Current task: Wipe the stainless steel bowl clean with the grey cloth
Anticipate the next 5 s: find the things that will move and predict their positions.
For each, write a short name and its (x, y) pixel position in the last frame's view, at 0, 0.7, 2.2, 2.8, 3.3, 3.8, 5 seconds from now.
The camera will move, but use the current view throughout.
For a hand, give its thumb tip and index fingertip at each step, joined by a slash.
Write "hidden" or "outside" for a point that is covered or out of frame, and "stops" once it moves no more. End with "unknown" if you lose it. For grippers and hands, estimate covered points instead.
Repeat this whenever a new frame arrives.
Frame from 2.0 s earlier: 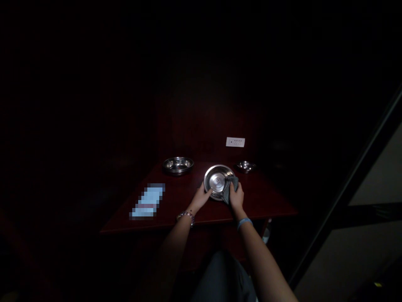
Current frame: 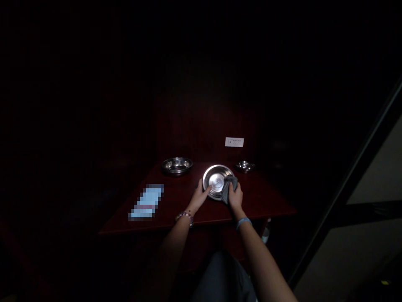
grey cloth: (229, 188) (227, 190) (228, 188) (231, 186) (233, 185) (235, 185) (214, 186)
right hand: (231, 184)/(231, 184) (230, 184)/(229, 184) (232, 183)/(231, 183) (237, 181)/(235, 181) (244, 183)/(241, 177) (244, 183)/(241, 178) (211, 191)/(208, 187)

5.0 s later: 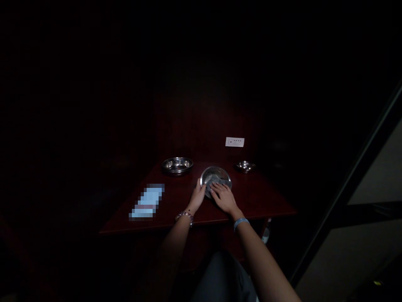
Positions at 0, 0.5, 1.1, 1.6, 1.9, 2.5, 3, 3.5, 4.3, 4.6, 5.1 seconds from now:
grey cloth: (214, 186) (215, 184) (224, 181) (220, 190) (213, 191) (217, 190) (217, 192) (218, 191) (215, 187) (218, 187) (214, 193)
left hand: (206, 183)/(206, 178) (206, 180)/(208, 178) (209, 181)/(210, 182) (208, 180)/(209, 185) (206, 180)/(209, 184) (205, 184)/(203, 179) (178, 198)/(167, 186) (206, 186)/(198, 181) (206, 184)/(204, 179) (208, 184)/(210, 181) (205, 182)/(209, 181)
right hand: (211, 191)/(209, 187) (209, 193)/(207, 185) (216, 187)/(218, 180) (216, 188)/(219, 195) (212, 191)/(211, 194) (216, 199)/(210, 193) (214, 198)/(211, 192) (214, 198)/(212, 192) (210, 195)/(207, 188) (218, 191)/(214, 183) (213, 201)/(211, 195)

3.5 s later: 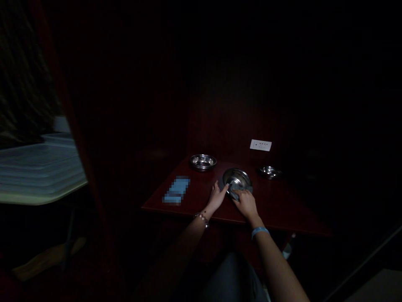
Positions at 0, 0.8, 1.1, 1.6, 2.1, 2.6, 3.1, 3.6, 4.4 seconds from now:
stainless steel bowl: (236, 182) (236, 185) (239, 188) stops
left hand: (227, 184)/(219, 179) (227, 182)/(226, 177) (229, 183)/(231, 180) stops
right hand: (234, 198)/(232, 191) (231, 194)/(228, 186) (238, 191)/(235, 183) (233, 200)/(231, 194) (231, 196)/(229, 188) (236, 197)/(235, 189) (231, 200)/(228, 195) (234, 194)/(232, 189) (237, 201)/(235, 194)

